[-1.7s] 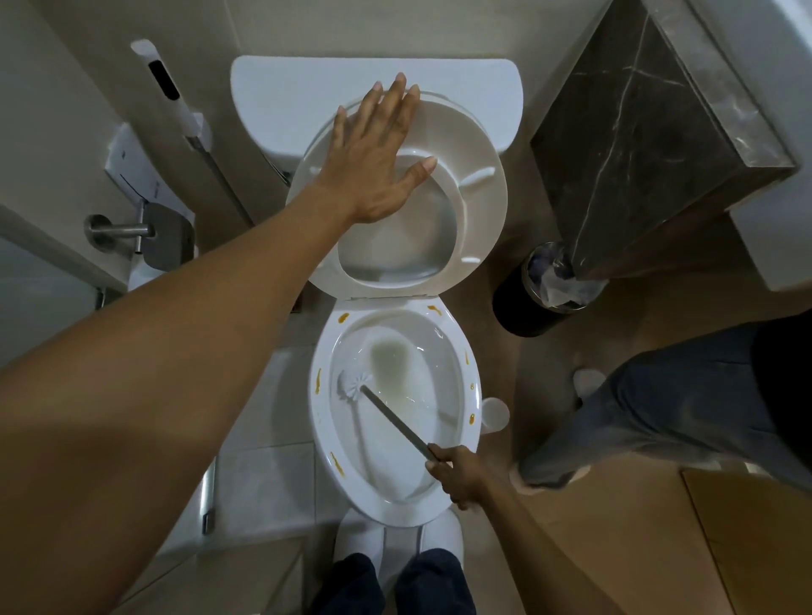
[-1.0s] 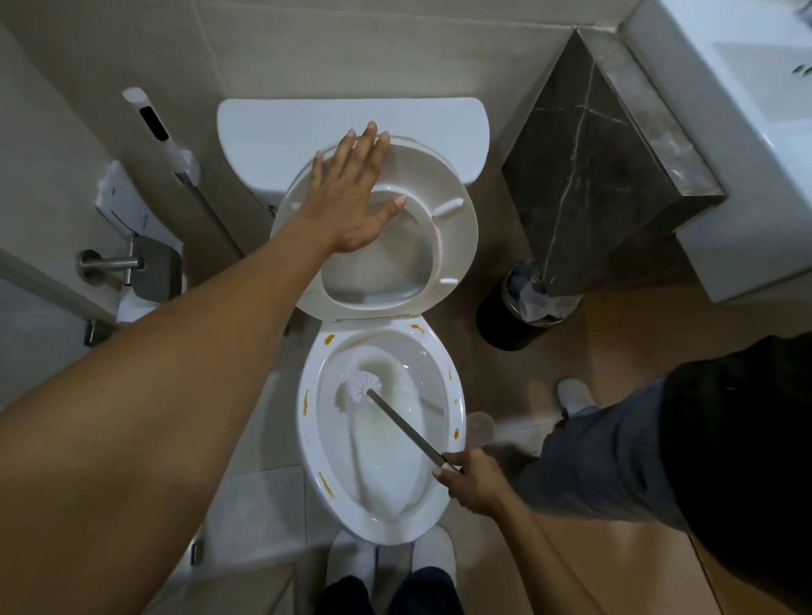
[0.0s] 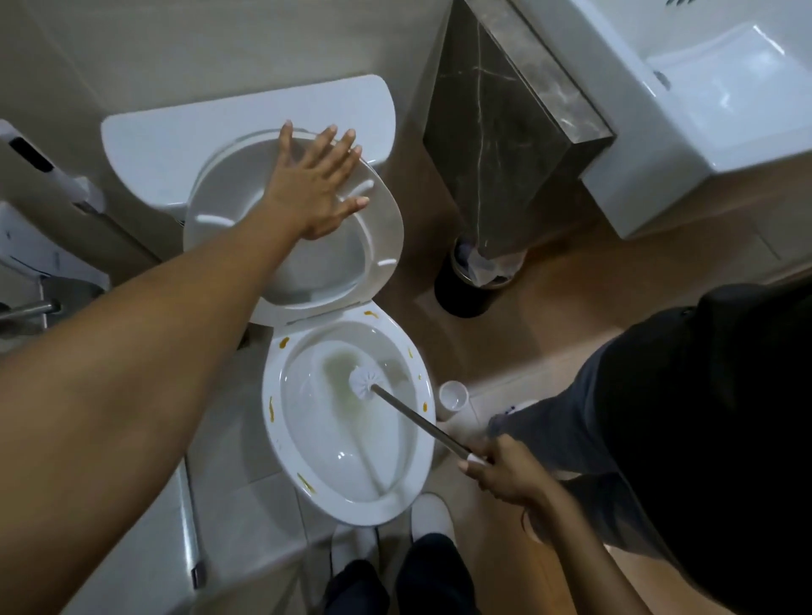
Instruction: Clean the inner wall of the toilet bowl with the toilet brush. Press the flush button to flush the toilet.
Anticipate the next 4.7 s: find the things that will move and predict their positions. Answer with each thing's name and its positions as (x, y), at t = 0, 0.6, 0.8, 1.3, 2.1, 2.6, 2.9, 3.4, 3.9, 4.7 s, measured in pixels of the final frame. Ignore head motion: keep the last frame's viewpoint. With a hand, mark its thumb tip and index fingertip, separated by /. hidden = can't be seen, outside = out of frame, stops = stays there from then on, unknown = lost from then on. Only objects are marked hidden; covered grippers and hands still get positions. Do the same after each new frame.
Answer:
toilet brush with metal handle: (419, 420) (476, 372) (488, 377) (480, 418) (473, 395) (466, 387) stops
left hand: (368, 193)/(357, 139) (373, 195)/(362, 140) (371, 200)/(362, 144) (386, 212)/(386, 158) (396, 214)/(393, 158) (396, 216)/(392, 158) (398, 213)/(391, 156) (389, 196)/(370, 139) (281, 207)/(223, 146) (29, 312)/outside
right hand: (459, 462)/(469, 472) (507, 426)/(504, 440) (505, 419)/(509, 440) (493, 443)/(498, 458) (493, 399)/(495, 378) (475, 367)/(494, 345) (478, 368)/(498, 347) (504, 342)/(521, 322) (479, 250)/(490, 218) (170, 229)/(147, 173)

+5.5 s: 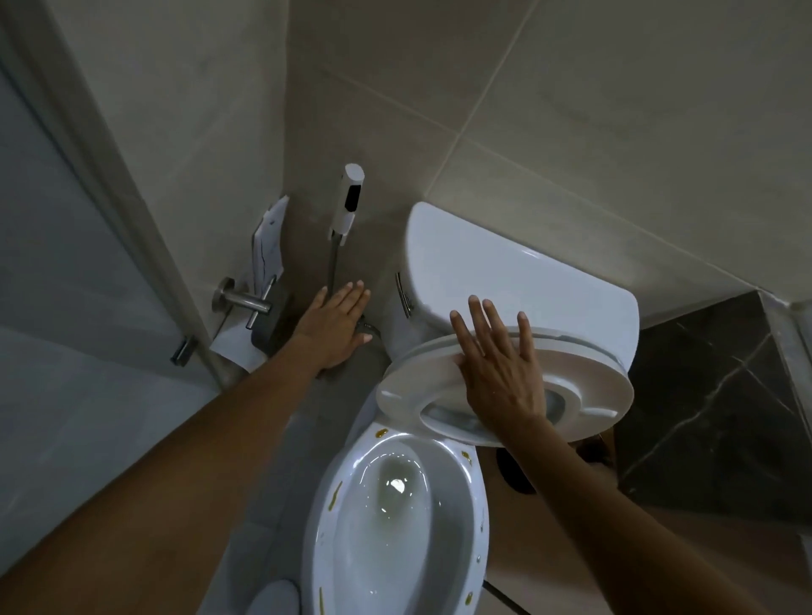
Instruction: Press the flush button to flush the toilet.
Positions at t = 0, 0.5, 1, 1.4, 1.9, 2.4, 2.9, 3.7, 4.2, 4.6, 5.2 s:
left hand: (372, 330)/(367, 284) (399, 322)/(396, 279) (408, 319)/(401, 282) stops

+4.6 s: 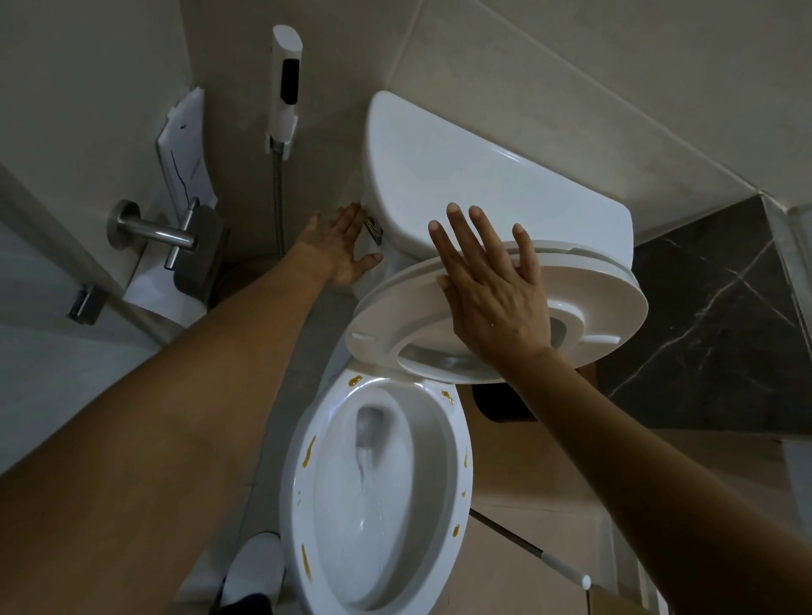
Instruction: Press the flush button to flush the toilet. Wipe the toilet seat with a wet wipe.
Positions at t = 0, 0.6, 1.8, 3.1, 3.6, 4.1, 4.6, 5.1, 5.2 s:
chrome flush lever: (374, 230) (373, 229) (474, 281) hidden hidden hidden hidden hidden hidden
left hand: (379, 255)/(362, 207) (379, 249)/(362, 205) (405, 314)/(344, 198) unknown
right hand: (448, 269)/(446, 216) (446, 273)/(445, 219) (596, 321)/(607, 252) unknown

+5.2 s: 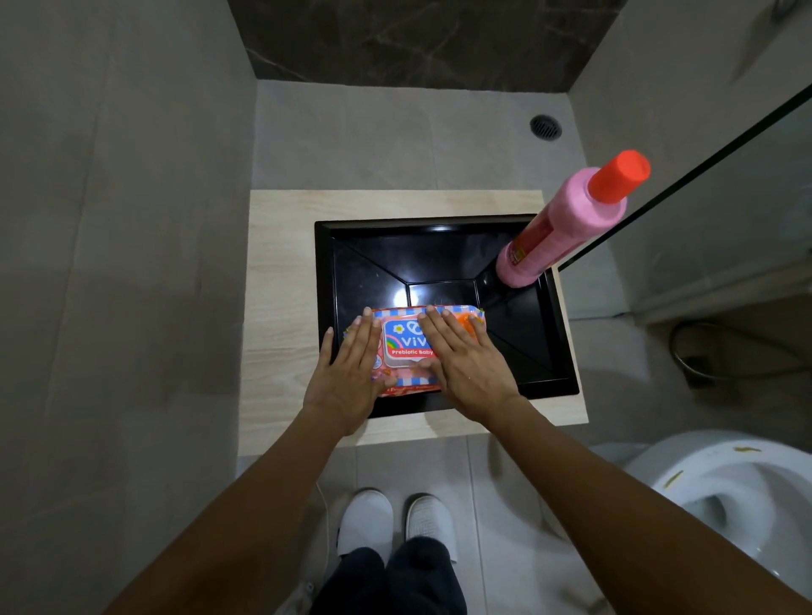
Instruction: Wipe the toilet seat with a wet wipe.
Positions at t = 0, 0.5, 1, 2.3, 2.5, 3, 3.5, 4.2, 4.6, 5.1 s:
white wet wipe: hidden (429, 349) (429, 349) (424, 348) (427, 342) (438, 319) (439, 315) (439, 337) (445, 341) (444, 324)
left hand: (391, 373)/(367, 337) (396, 366)/(371, 320) (405, 359)/(384, 298) (411, 364)/(389, 296) (412, 364)/(389, 298) (413, 359)/(392, 296) (413, 361)/(391, 297) (414, 362)/(392, 296) (415, 362)/(389, 292) (417, 360)/(397, 290)
right hand: (419, 362)/(423, 312) (442, 279)/(438, 240) (445, 297)/(437, 264) (433, 352)/(437, 349) (433, 340)/(444, 343) (461, 278)/(462, 283) (473, 278)/(472, 283) (438, 321)/(453, 300) (441, 341)/(453, 324) (454, 304)/(465, 300)

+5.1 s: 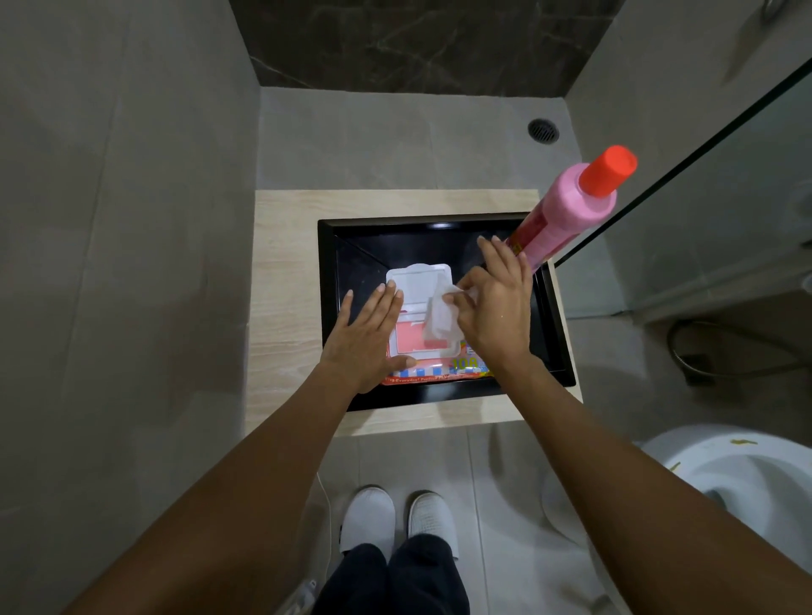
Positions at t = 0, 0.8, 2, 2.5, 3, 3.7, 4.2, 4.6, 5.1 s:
white wet wipe: (443, 316) (458, 293) (503, 317) (521, 334) (636, 396) outside (716, 599) (641, 566) (648, 564)
left hand: (417, 352)/(398, 284) (430, 314)/(400, 246) (431, 386)/(406, 354) (442, 389)/(418, 340) (548, 382)/(532, 324) (689, 504)/(701, 458) (657, 550)/(679, 527) (632, 531)/(665, 518) (647, 532)/(667, 517)
right hand: (452, 296)/(462, 293) (480, 305)/(484, 296) (551, 333)/(543, 306) (567, 360)/(561, 332) (677, 432)/(669, 405) outside outside (615, 585)/(632, 571) (628, 561)/(637, 546)

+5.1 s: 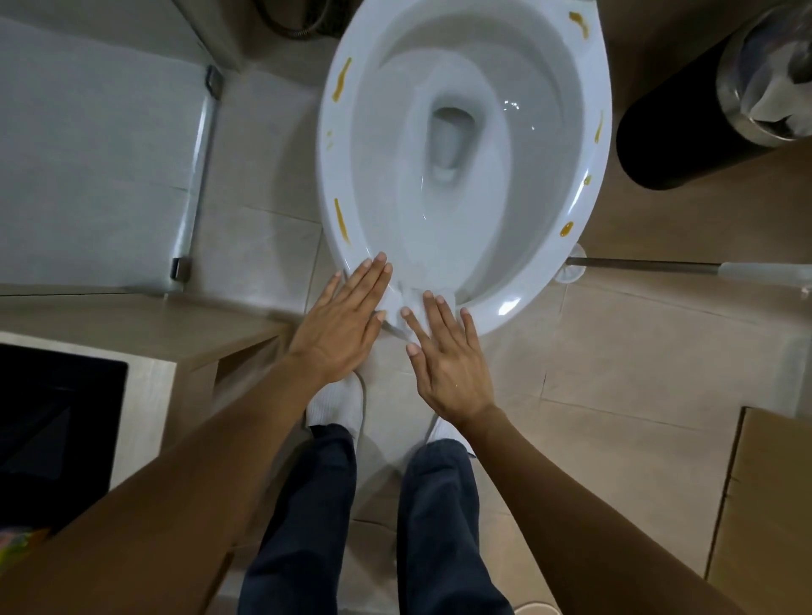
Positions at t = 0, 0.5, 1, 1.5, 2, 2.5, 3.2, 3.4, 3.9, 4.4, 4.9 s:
white wet wipe: (428, 308) (468, 313) (504, 301) (495, 297) (529, 279) (556, 247) (572, 221) (570, 227) (570, 225) (579, 205) (591, 163)
left hand: (381, 309)/(385, 260) (386, 311)/(386, 262) (396, 314)/(394, 265) (419, 334)/(424, 286) (447, 316)/(454, 271) (469, 312)/(475, 270) (493, 315)/(514, 280) (492, 318)/(516, 283) (494, 315)/(513, 282) (493, 315)/(512, 282) (535, 284)/(545, 254)
right hand: (410, 340)/(411, 304) (443, 351)/(453, 315) (456, 336)/(482, 308) (487, 324)/(500, 285) (506, 317)/(518, 278) (530, 281)/(549, 246) (555, 254)/(565, 218) (558, 261)/(564, 223) (552, 260)/(559, 223) (562, 238)/(573, 200) (579, 196)/(584, 158)

